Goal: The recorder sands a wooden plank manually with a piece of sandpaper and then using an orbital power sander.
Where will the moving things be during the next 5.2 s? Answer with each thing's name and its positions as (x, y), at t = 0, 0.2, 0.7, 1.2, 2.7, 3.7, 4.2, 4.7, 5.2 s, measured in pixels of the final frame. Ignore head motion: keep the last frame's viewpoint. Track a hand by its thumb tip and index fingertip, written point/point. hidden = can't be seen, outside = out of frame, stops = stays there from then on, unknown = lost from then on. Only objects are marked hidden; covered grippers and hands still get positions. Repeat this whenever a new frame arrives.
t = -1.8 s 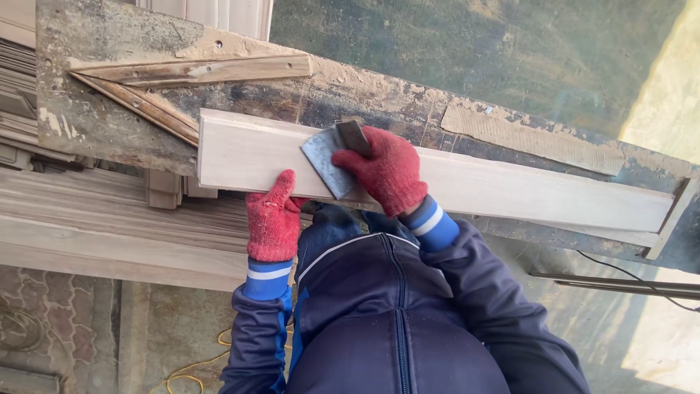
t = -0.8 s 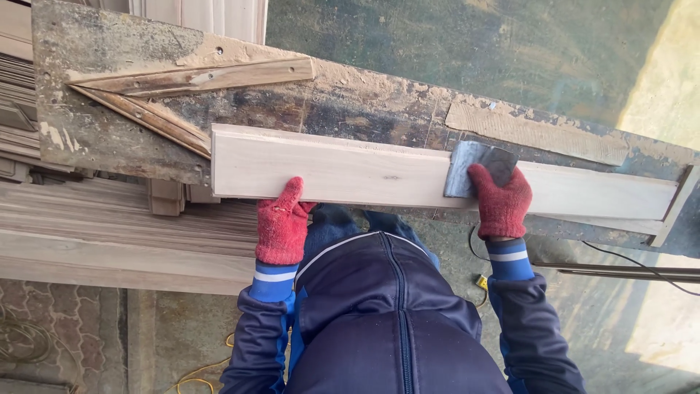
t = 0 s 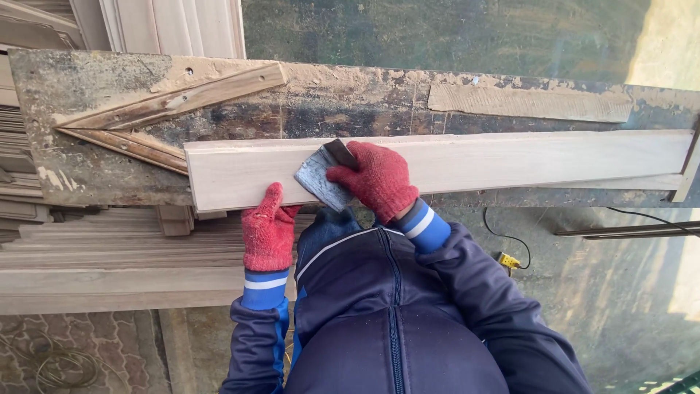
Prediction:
folded gray sandpaper: (326, 175) (402, 161) (376, 157) (497, 174) (400, 157) (539, 156) (627, 152) (624, 163) (638, 163)
long pale wooden plank: (440, 163) (442, 163) (454, 161) (459, 165) (477, 147) (491, 159) (513, 156) stops
left hand: (277, 197)/(264, 190) (277, 194)/(262, 185) (264, 194)/(257, 187) (278, 184)/(288, 207) (299, 143)/(283, 111) (452, 134)/(449, 102) (501, 139)/(485, 109) (497, 139)/(488, 107) (494, 142)/(480, 110)
right hand: (325, 177)/(355, 169) (393, 162)/(418, 159) (387, 149)/(408, 149) (507, 166)/(510, 173) (418, 144)/(422, 130) (585, 148)/(587, 147) (677, 137)/(679, 148) (672, 150)/(679, 156) (683, 155)/(692, 158)

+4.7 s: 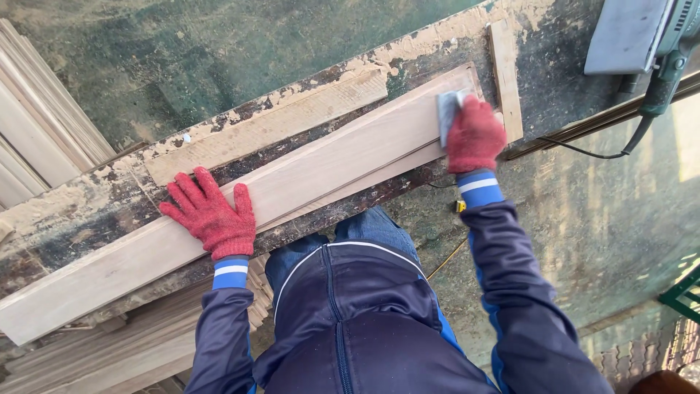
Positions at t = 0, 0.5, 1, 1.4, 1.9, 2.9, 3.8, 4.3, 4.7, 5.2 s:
folded gray sandpaper: (450, 116) (465, 110) (418, 142) (317, 182) (343, 152) (452, 108) (550, 64) stops
long pale wooden plank: (273, 192) (276, 190) (277, 190) (274, 190) (276, 193) (271, 186) (262, 178) (302, 166) (315, 180) (314, 213)
left hand: (244, 185)/(199, 167) (245, 188)/(199, 170) (244, 187)/(201, 169) (244, 186)/(199, 168) (244, 187)/(200, 168) (245, 186)/(202, 169) (263, 236)/(230, 194) (250, 246)/(231, 236) (259, 288)/(266, 268) (330, 325)/(323, 320)
right hand: (457, 102)/(466, 106) (473, 102)/(482, 102) (433, 132)/(434, 128) (330, 172)/(326, 163) (354, 140)/(352, 132) (468, 97)/(470, 105) (525, 119)/(558, 87) (500, 135)/(503, 119) (519, 223)/(523, 210) (522, 261)/(524, 248)

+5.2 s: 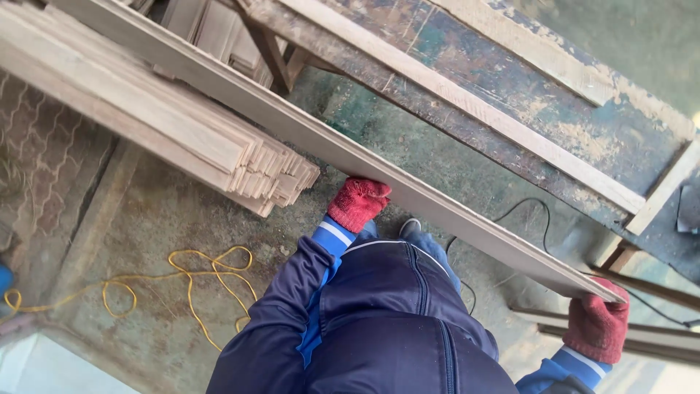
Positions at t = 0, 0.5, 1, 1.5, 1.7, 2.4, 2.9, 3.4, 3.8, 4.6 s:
long pale wooden plank: (377, 172) (351, 265) (268, 264) (179, 211) (174, 191) (163, 145) stops
left hand: (384, 203)/(387, 193) (360, 257)/(359, 249) (287, 248)/(294, 252) (206, 213)/(208, 215) (202, 199)/(203, 198) (195, 184)/(194, 184) (262, 259)/(261, 262) (242, 207)/(240, 205) (332, 210)/(337, 207) (522, 229)/(526, 223)
right hand: (592, 300)/(605, 290) (577, 270)/(568, 261) (434, 289)/(433, 285) (294, 277)/(299, 272) (275, 250)/(278, 248) (265, 216)/(275, 213) (342, 289)/(350, 290) (381, 332)/(379, 333) (412, 355)/(410, 352) outside

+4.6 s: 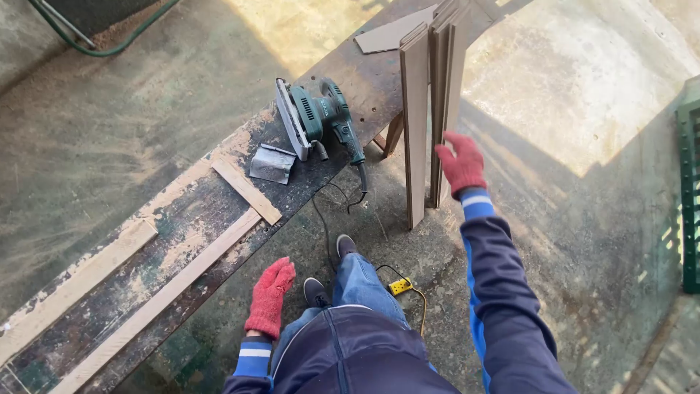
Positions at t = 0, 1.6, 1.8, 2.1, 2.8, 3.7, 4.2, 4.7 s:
long pale wooden plank: (415, 126) (425, 238) (387, 246) (277, 272) (172, 269) (128, 357) (120, 358) (110, 361)
left hand: (288, 273)/(287, 261) outside/(334, 389) (339, 393)/(333, 375) outside/(205, 382) (79, 364)/(89, 355) (52, 329)/(18, 333) (64, 315)/(24, 317) (114, 323)/(66, 346)
right hand: (441, 146)/(445, 134) (461, 302)/(463, 299) unknown

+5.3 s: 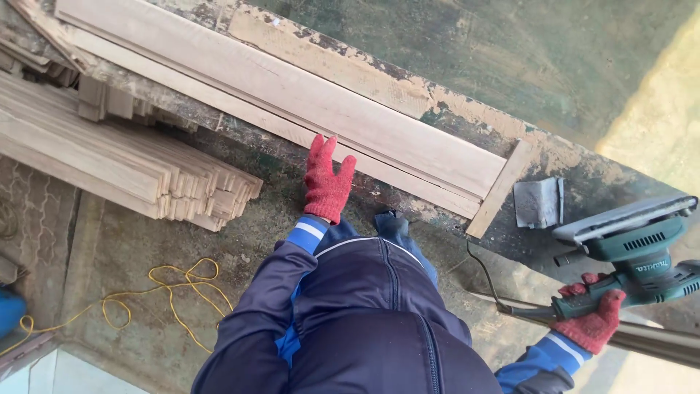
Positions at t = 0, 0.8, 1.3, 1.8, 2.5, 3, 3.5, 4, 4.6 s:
teal orbital power sander: (637, 252) (349, 165) (248, 87) (241, 65) (147, 29) outside outside (128, 19) (271, 81)
left hand: (350, 160)/(333, 138) (266, 236)/(285, 225) (260, 91)/(287, 96) (238, 52)/(270, 63) (143, 25)/(180, 34) outside outside (128, 14)/(173, 33) (268, 94)/(304, 110)
right hand: (617, 293)/(607, 273) (333, 220)/(352, 205) (239, 126)/(260, 99) (243, 95)/(258, 70) (130, 48)/(145, 27) outside outside (105, 38)/(125, 23) (271, 119)/(295, 102)

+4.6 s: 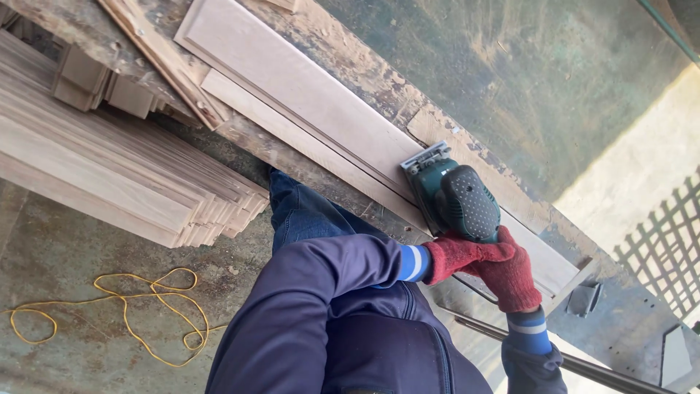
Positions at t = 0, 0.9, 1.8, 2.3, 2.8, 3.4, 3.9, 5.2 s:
teal orbital power sander: (456, 199) (347, 119) outside (334, 104) (477, 213) (502, 224) (406, 150) (257, 53)
left hand: (506, 249)/(491, 240) (408, 147)/(400, 147) (244, 14)/(258, 33) (392, 132)/(390, 134) (533, 256)/(506, 238) (550, 273)/(516, 260) (474, 191)/(448, 176) (317, 94)/(323, 74)
right hand: (467, 248)/(487, 234) (370, 171)/(386, 150) (185, 11)/(200, 13) (361, 159)/(374, 141) (492, 265)/(506, 245) (505, 269)/(524, 257) (431, 205)/(444, 187) (304, 118)/(319, 89)

